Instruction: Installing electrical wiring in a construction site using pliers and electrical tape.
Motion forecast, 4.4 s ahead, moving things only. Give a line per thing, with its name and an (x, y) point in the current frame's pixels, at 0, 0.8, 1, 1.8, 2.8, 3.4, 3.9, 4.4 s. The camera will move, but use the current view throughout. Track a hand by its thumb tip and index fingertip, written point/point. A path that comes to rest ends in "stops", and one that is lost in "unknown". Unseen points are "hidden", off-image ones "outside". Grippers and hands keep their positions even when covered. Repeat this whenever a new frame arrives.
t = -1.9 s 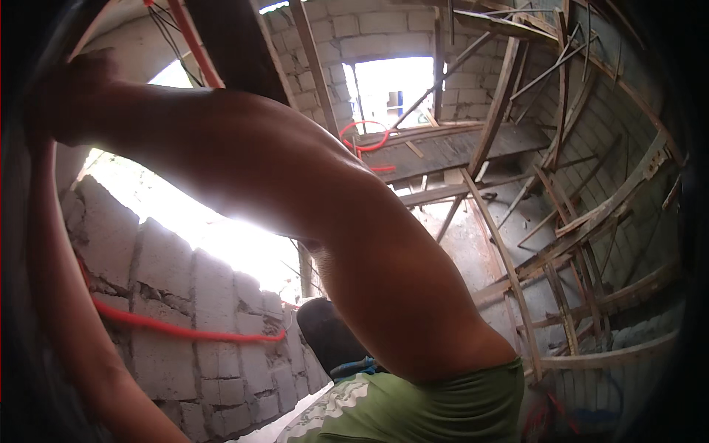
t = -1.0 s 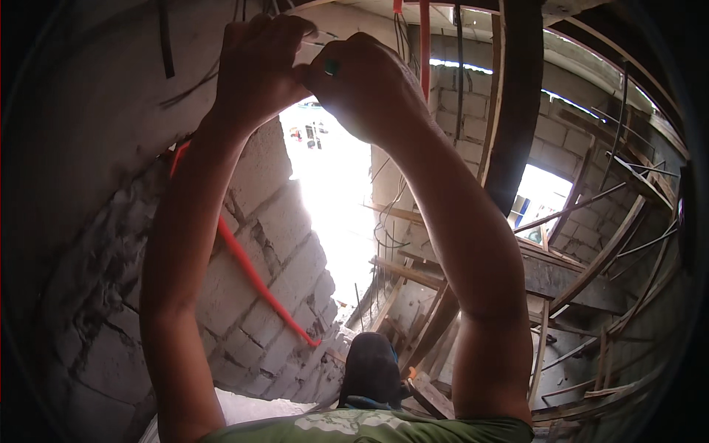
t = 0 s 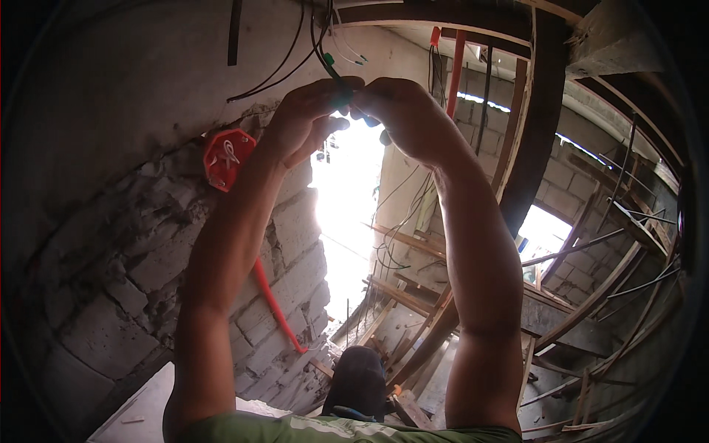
green electrical tape roll: (371, 119) (365, 115) (364, 115) (406, 298) (430, 405) hidden hidden hidden
black wires with green-taped end: (330, 66) (316, 78) (317, 75) (302, 91) hidden (299, 98) stops
left hand: (345, 96)/(361, 89) (342, 92)/(357, 94) (340, 93)/(351, 95) (313, 101)/(325, 103) (274, 90)/(284, 83) (263, 139)/(251, 108) (248, 23)/outside outside
right hand: (360, 98)/(359, 111) (356, 110)/(358, 120) (352, 116)/(354, 122) (387, 273)/(391, 266) (425, 405)/(427, 404) stops

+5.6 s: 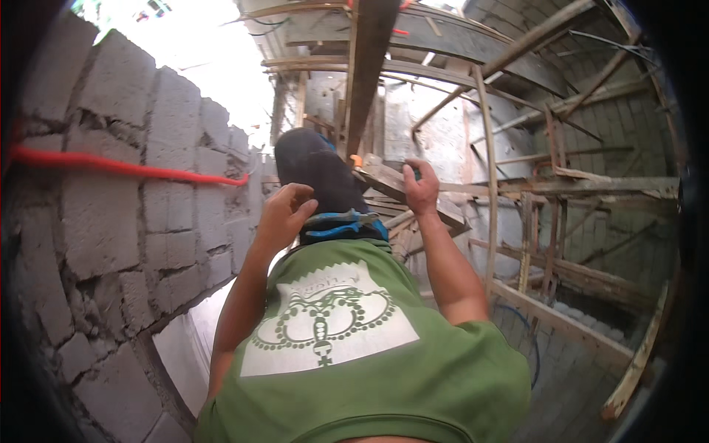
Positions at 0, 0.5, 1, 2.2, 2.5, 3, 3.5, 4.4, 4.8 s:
green electrical tape roll: (417, 173) (495, 197) (470, 207) (473, 212) stops
blue-handled cutting pliers: (341, 224) (341, 224) (341, 224) (335, 226) (339, 227) (168, 307) (152, 373) (164, 332) (246, 286)
left hand: (313, 203)/(309, 192) (328, 214)/(323, 204) (329, 216)/(322, 204) (312, 225)/(315, 213) (317, 227)/(319, 215) (168, 312)/(159, 308) (133, 350)/(134, 349) (157, 329)/(149, 329) (246, 295)/(249, 295)
right hand: (406, 168)/(408, 164) (487, 191)/(488, 188) (463, 205)/(470, 201) (365, 180)/(357, 175) (363, 184)/(359, 161) (364, 184)/(360, 166) (360, 180)/(360, 165) (361, 174)/(362, 161) (352, 168)/(357, 161)

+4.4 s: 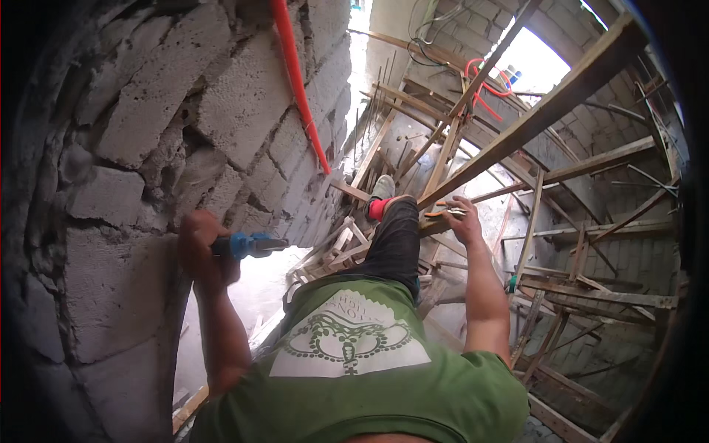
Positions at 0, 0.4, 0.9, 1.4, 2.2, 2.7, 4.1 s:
blue-handled cutting pliers: (246, 245) (309, 257) (277, 294) (285, 280) (297, 281) (299, 274) (305, 279)
left hand: (239, 237)/(224, 233) (304, 265)/(306, 266) (278, 299)/(268, 302) (283, 287)/(277, 290) (299, 285)/(290, 287) (302, 278)/(293, 278) (308, 280)/(301, 284)

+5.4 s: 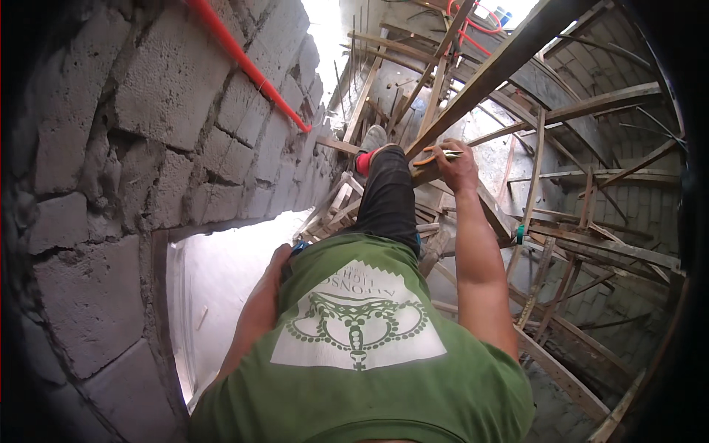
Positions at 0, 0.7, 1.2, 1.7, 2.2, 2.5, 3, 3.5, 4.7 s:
blue-handled cutting pliers: (298, 247) (298, 242) (308, 158) (289, 79) hidden hidden hidden hidden (330, 202)
left hand: (295, 250)/(291, 252) (296, 237)/(291, 240) (298, 153)/(318, 155) (300, 103)/(296, 68) unknown
right hand: (436, 149)/(441, 148) (433, 150)/(442, 147) (433, 149)/(437, 149) (432, 148)/(438, 147) (429, 149)/(435, 147) (431, 147)/(436, 144) (433, 144)/(438, 145) (429, 150)/(436, 142) (453, 169)/(456, 158)

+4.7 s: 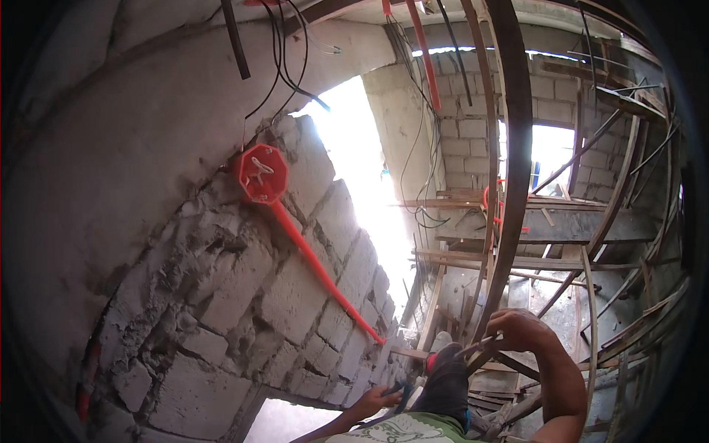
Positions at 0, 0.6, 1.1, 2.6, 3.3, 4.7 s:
blue-handled cutting pliers: (399, 394) (395, 362) (329, 245) (383, 120) (384, 338) (338, 230)
orange-handled long-nose pliers: (483, 346) (445, 402) (421, 403) (435, 391) (437, 239) (439, 81)
left hand: (397, 395)/(400, 394) (387, 370)/(400, 360) (347, 270)/(341, 242) (369, 117)/(385, 114) (381, 344)/(390, 330) (346, 255)/(349, 238)
right hand: (487, 351)/(489, 342) (455, 389)/(435, 390) (427, 414)/(427, 406) (439, 404)/(435, 401) (441, 266)/(436, 252) (471, 113)/(475, 107)

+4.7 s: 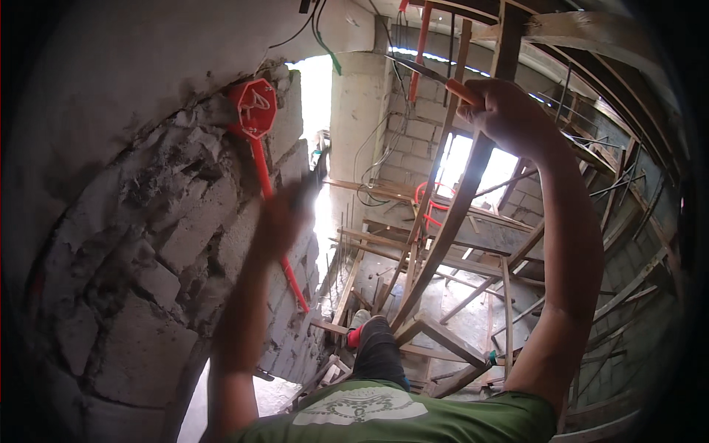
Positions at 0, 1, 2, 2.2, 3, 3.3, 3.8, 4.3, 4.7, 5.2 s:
blue-handled cutting pliers: (312, 183) (348, 165) (352, 151) (354, 84) (358, 61) (355, 56) (362, 47) (378, 37) (378, 30) (375, 38)
orange-handled long-nose pliers: (449, 83) (458, 85) (461, 83) (457, 84) (460, 83) (459, 85) (459, 85) (466, 75) (483, 57) (464, 47)
single black wire: (384, 27) (384, 27) (384, 27) (384, 27) (384, 27) (384, 27) (402, 35) (411, 10) outside (397, 5)
left hand: (316, 207)/(320, 192) (345, 163)/(355, 162) (357, 172)/(357, 169) (350, 109)/(352, 107) (351, 76)/(351, 81) (348, 72)/(350, 78) (355, 60)/(348, 66) (379, 34)/(371, 59) (369, 23)/(372, 53) (366, 30)/(375, 55)
right hand: (466, 115)/(467, 111) (474, 115)/(483, 111) (484, 104)/(474, 82) (476, 104)/(478, 98) (480, 112)/(473, 97) (480, 114)/(471, 100) (478, 112)/(477, 109) (487, 113)/(481, 81) (498, 79)/(507, 57) (485, 81)/(482, 59)

